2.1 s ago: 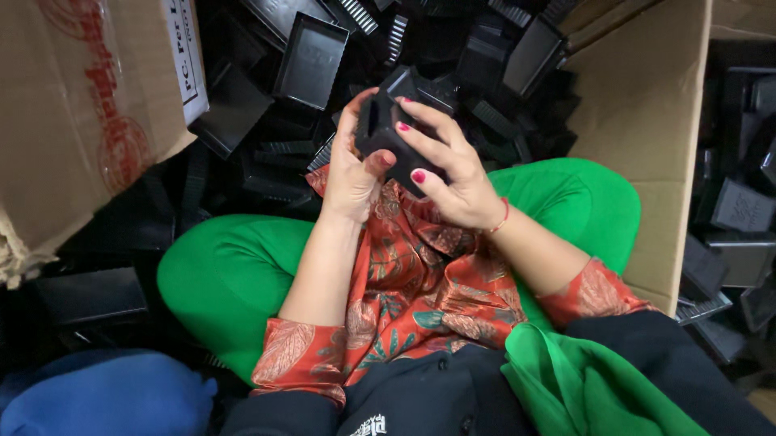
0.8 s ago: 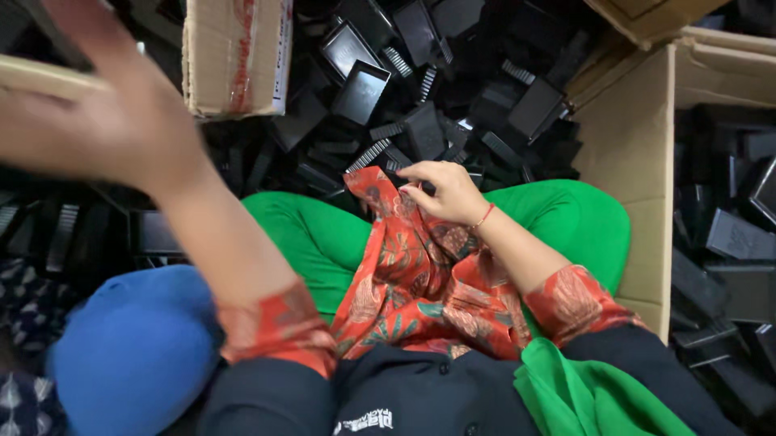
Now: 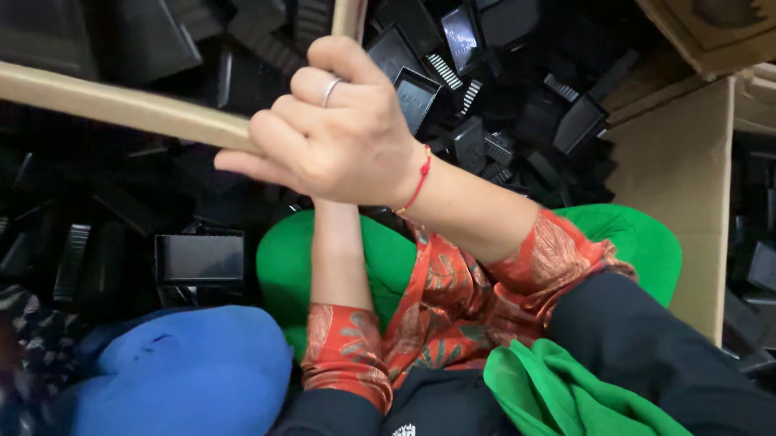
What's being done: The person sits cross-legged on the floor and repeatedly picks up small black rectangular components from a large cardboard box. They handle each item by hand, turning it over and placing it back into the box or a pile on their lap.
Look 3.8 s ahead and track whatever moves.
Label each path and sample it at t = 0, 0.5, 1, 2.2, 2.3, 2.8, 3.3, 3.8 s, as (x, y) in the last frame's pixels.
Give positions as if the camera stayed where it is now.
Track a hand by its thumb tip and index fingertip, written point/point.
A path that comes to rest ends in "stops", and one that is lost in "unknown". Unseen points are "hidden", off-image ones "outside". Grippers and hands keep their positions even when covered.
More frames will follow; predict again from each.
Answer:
cardboard box with red printed tape: (194, 67) (351, 113) (534, 215) outside outside outside outside outside
left hand: (284, 64)/(310, 106) (447, 164)/(434, 158) (530, 241)/(528, 213) (744, 405)/outside (775, 419)/outside outside outside outside
right hand: (237, 150)/(292, 141) (491, 301)/(583, 271) outside outside outside outside outside outside

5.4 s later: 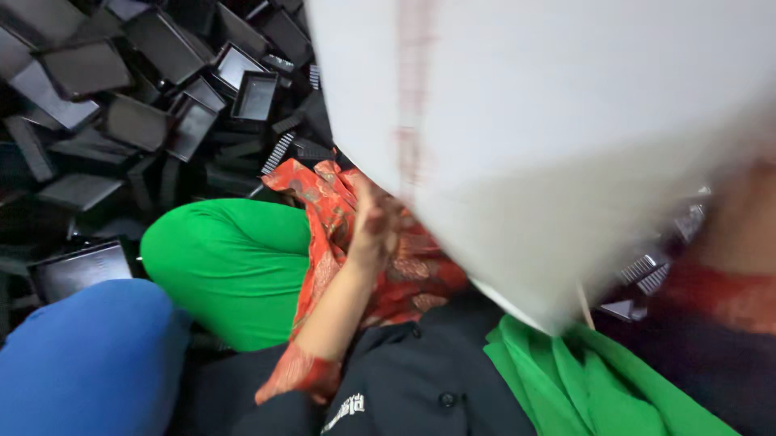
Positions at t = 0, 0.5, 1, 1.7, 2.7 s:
cardboard box with red printed tape: (546, 133) (250, 90) (267, 94) (278, 94) (304, 87)
left hand: (374, 216)/(373, 156) (239, 168)/(129, 160) (245, 177)/(167, 163) (285, 178)/(205, 159) (292, 180)/(217, 154)
right hand: (747, 50)/(753, 66) (509, 119)/(531, 72) (589, 158)/(618, 123) (553, 167)/(565, 126) (700, 173)/(742, 168)

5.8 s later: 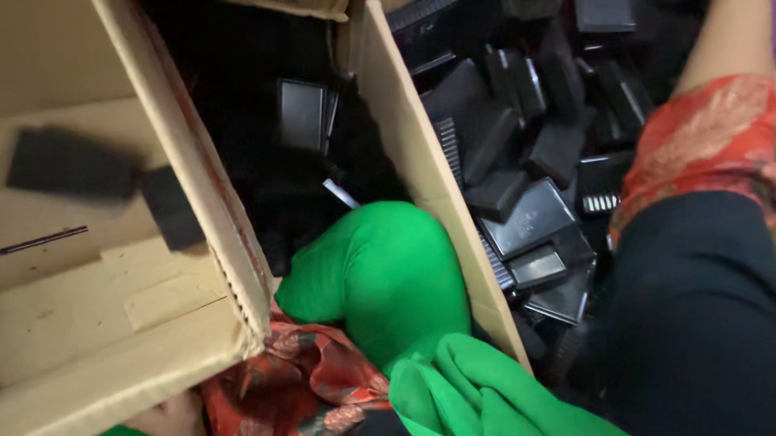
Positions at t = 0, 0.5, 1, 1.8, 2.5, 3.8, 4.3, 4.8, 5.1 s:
cardboard box with red printed tape: (109, 218) (112, 233) (131, 209) (160, 232) (72, 251) hidden hidden hidden hidden
black plastic case base: hidden hidden hidden hidden hidden outside outside outside (9, 315)
left hand: (179, 358)/(70, 394) (170, 360)/(48, 400) (173, 361)/(40, 385) (182, 346)/(72, 353) (183, 326)/(57, 355) outside outside outside (17, 310)/outside

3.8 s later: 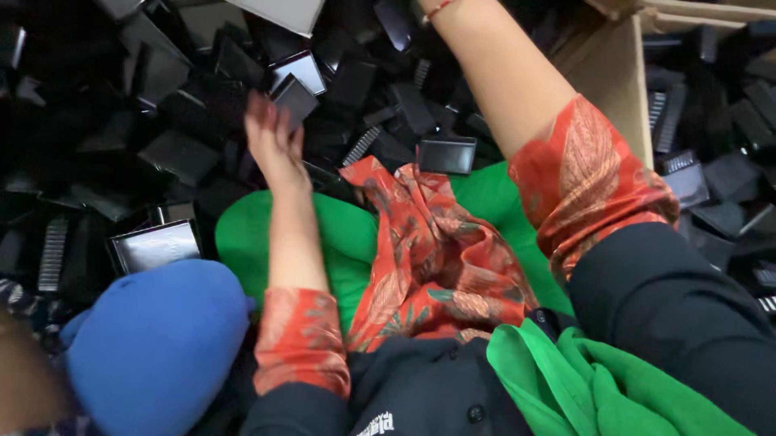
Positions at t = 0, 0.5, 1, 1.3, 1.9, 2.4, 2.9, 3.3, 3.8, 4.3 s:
black plastic case base: (292, 102) (289, 105) (286, 117) (299, 118) (380, 135) (348, 151) (380, 156) (404, 184) (399, 176) (400, 155)
black plastic case lid: hidden hidden hidden hidden hidden hidden (460, 43) (439, 149) (420, 181) (418, 148)
left hand: (264, 102)/(249, 86) (291, 115)/(269, 98) (304, 114)/(277, 94) (315, 113)/(291, 95) (377, 137)/(359, 112) (343, 119)/(335, 113) (361, 118)/(371, 114) (413, 160)/(415, 138) (410, 175)/(410, 127) (412, 166)/(399, 126)

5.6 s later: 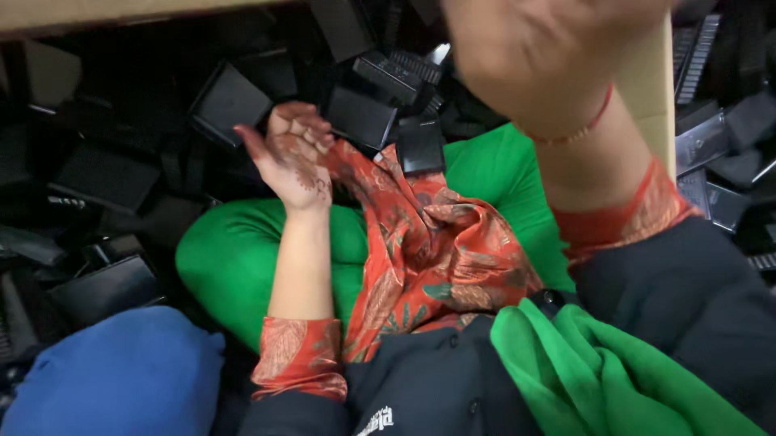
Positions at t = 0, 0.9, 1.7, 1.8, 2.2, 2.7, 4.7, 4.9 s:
black plastic case base: (360, 117) (357, 128) (381, 144) (391, 143) (374, 153) (375, 118) hidden hidden
black plastic case lid: hidden hidden (463, 34) (442, 70) (410, 144) (385, 136) hidden hidden
left hand: (234, 134)/(303, 117) (316, 128)/(328, 99) (365, 123)/(367, 108) (373, 128)/(375, 112) (352, 145)/(374, 119) (385, 169)/(358, 114) (321, 119)/(346, 96) (321, 117)/(350, 94)
right hand: (468, 14)/outside (439, 123)/(439, 99) (473, 53)/(469, 43) (465, 87)/(455, 68) (425, 173)/(402, 122) (404, 181)/(388, 136) (509, 7)/(519, 8) (520, 1)/(517, 18)

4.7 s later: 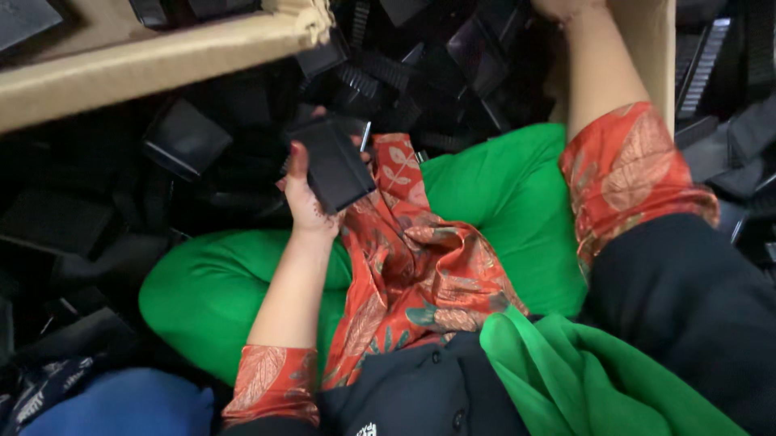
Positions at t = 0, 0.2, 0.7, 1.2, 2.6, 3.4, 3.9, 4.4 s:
black plastic case base: (331, 163) (329, 159) (331, 154) (323, 143) (340, 155) (337, 161) (345, 221) hidden
black plastic case lid: hidden hidden (502, 11) (448, 45) (371, 163) (351, 155) (349, 214) hidden
left hand: (290, 146)/(319, 111) (289, 143)/(323, 109) (295, 138)/(327, 105) (276, 125)/(313, 90) (352, 194)/(325, 114) (364, 196)/(328, 123) (261, 189)/(302, 168) (209, 157)/(282, 136)
right hand: outside outside/(509, 6) (488, 34)/outside (441, 54)/(453, 23) (378, 196)/(365, 141) (372, 202)/(355, 153) (376, 240)/(357, 198) (434, 34)/(450, 25)

